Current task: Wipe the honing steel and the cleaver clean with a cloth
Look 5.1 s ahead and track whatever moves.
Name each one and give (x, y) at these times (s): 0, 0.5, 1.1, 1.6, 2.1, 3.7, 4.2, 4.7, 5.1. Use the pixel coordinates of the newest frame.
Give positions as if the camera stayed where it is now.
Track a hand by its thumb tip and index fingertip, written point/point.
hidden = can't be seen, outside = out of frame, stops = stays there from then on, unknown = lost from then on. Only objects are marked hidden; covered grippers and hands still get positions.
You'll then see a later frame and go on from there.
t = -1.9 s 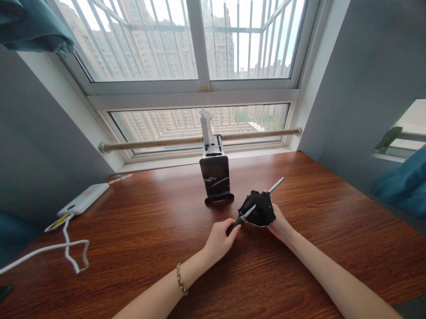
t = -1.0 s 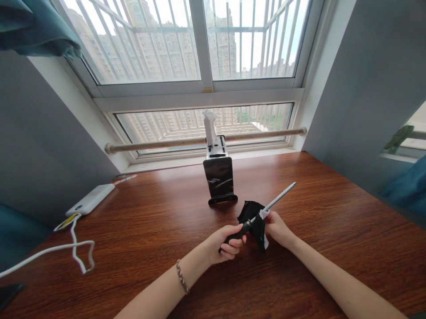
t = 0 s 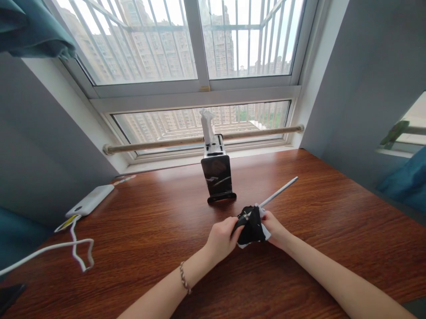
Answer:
black-handled honing steel: (258, 208) (254, 200) (259, 210) (260, 209) (251, 202) (257, 215) (256, 214) (254, 211) (253, 211)
black and gray cloth: (253, 227) (254, 225) (252, 226) (257, 227) (257, 216) hidden (288, 186) (274, 194) (257, 208)
left hand: (241, 229)/(242, 225) (240, 220)/(241, 227) (247, 231)/(241, 232) (246, 224)/(246, 232) (241, 221)/(244, 231) (250, 230)/(246, 235) (244, 225)/(242, 236) stops
right hand: (249, 220)/(247, 219) (251, 217)/(248, 213) (249, 218)/(245, 220) (253, 217)/(247, 215) (255, 213)/(251, 210) unknown

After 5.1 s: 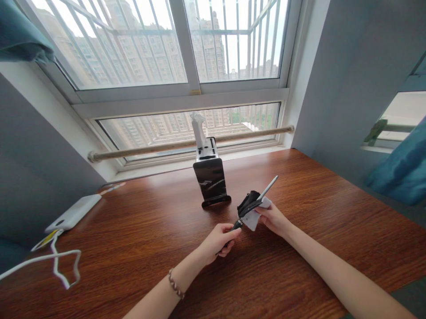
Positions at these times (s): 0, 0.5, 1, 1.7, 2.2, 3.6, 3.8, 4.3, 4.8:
black and gray cloth: (252, 210) (248, 220) (256, 203) (282, 184) (284, 183) (247, 223) (246, 220) (269, 190) (281, 183)
right hand: (255, 209)/(254, 203) (248, 222)/(245, 215) (259, 200)/(258, 194) (287, 180)/(288, 179) (287, 180)/(287, 180) (248, 227)/(247, 220) (248, 220)/(248, 213) (272, 188)/(274, 183) (284, 181)/(287, 180)

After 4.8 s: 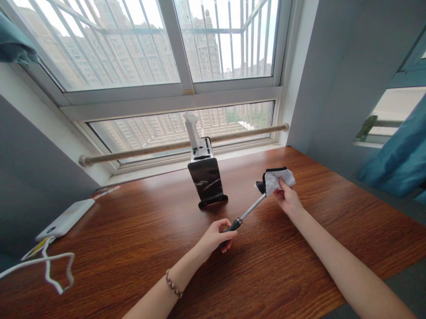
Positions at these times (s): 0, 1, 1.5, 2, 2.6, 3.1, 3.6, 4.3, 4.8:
black-handled honing steel: (247, 213) (242, 213) (244, 212) (247, 215) (244, 213) (252, 206) (216, 205) (134, 107) (163, 116)
black and gray cloth: (276, 181) (272, 184) (249, 207) (245, 216) (265, 188) (278, 180) (268, 194) (249, 221) (250, 220)
left hand: (238, 230)/(231, 231) (233, 229)/(232, 230) (236, 229)/(231, 229) (235, 228)/(237, 239) (231, 222)/(234, 242) (226, 227)/(234, 215) (179, 205)/(184, 199) (22, 55)/(36, 72) (127, 78)/(113, 84)
right hand: (278, 178)/(282, 177) (273, 183)/(275, 181) (250, 206)/(249, 200) (244, 220)/(243, 213) (266, 186)/(269, 181) (280, 180)/(282, 177) unknown

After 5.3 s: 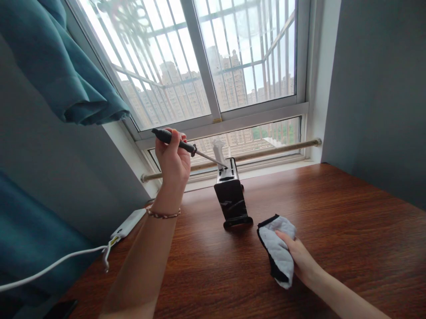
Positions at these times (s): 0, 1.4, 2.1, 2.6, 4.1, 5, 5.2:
black-handled honing steel: (198, 152) hidden (225, 163) stops
black and gray cloth: (278, 249) (279, 244) (278, 244) (278, 243) (276, 231) (302, 212) (296, 217)
cleaver with white-wrapped handle: (220, 159) (220, 159) (220, 159) (218, 156) (237, 196) (269, 240) (268, 244)
right hand: (273, 232)/(271, 234) (276, 229)/(272, 229) (276, 230)/(273, 230) (275, 229)/(273, 230) (289, 227)/(280, 219) (302, 207)/(306, 206) (295, 214)/(300, 214)

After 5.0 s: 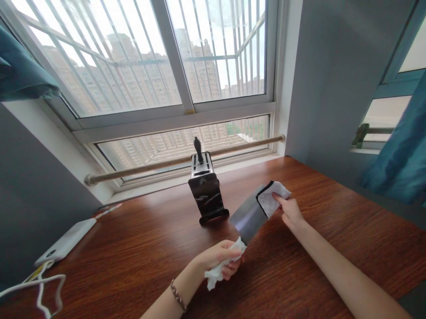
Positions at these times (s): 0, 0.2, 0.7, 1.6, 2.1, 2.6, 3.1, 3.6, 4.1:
black and gray cloth: (272, 198) (267, 203) (242, 233) (267, 202) (286, 190) (249, 211) (244, 218) (235, 226) (263, 195)
left hand: (240, 252)/(239, 260) (246, 261)/(238, 263) (245, 256)/(238, 262) (245, 259)/(237, 262) (244, 258)/(236, 262) (245, 257)/(236, 261) (246, 259)/(236, 261) (246, 261)/(238, 266) (247, 266)/(239, 266)
right hand: (271, 193)/(274, 193) (266, 200)/(269, 200) (244, 230)/(242, 226) (266, 200)/(269, 197) (291, 184)/(287, 187) (252, 224)/(242, 214) (247, 234)/(237, 227) (243, 240)/(231, 231) (266, 201)/(264, 202)

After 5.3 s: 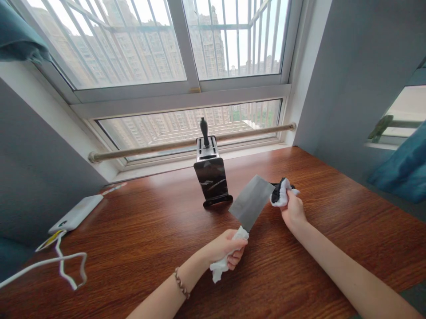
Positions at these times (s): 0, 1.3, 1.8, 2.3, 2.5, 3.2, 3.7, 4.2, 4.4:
black and gray cloth: (282, 192) (244, 209) (267, 198) (239, 214) (238, 213) (265, 194) (243, 217) (260, 198) (273, 183)
cleaver with white-wrapped handle: (246, 213) (245, 206) (236, 219) (252, 210) (250, 211) (241, 204) (251, 207) (244, 212) (247, 213)
left hand: (249, 244)/(241, 246) (243, 229)/(241, 241) (233, 220)/(233, 229) (241, 230)/(237, 233) (241, 230)/(240, 237) (237, 224)/(231, 229) (242, 234)/(237, 237) (241, 230)/(232, 234) (241, 232)/(232, 235)
right hand: (283, 188)/(280, 189) (255, 218)/(248, 202) (272, 197)/(273, 196) (258, 210)/(254, 211) (261, 207)/(256, 207) (266, 208)/(261, 196) (251, 231)/(238, 223) (266, 210)/(257, 203) (274, 195)/(269, 184)

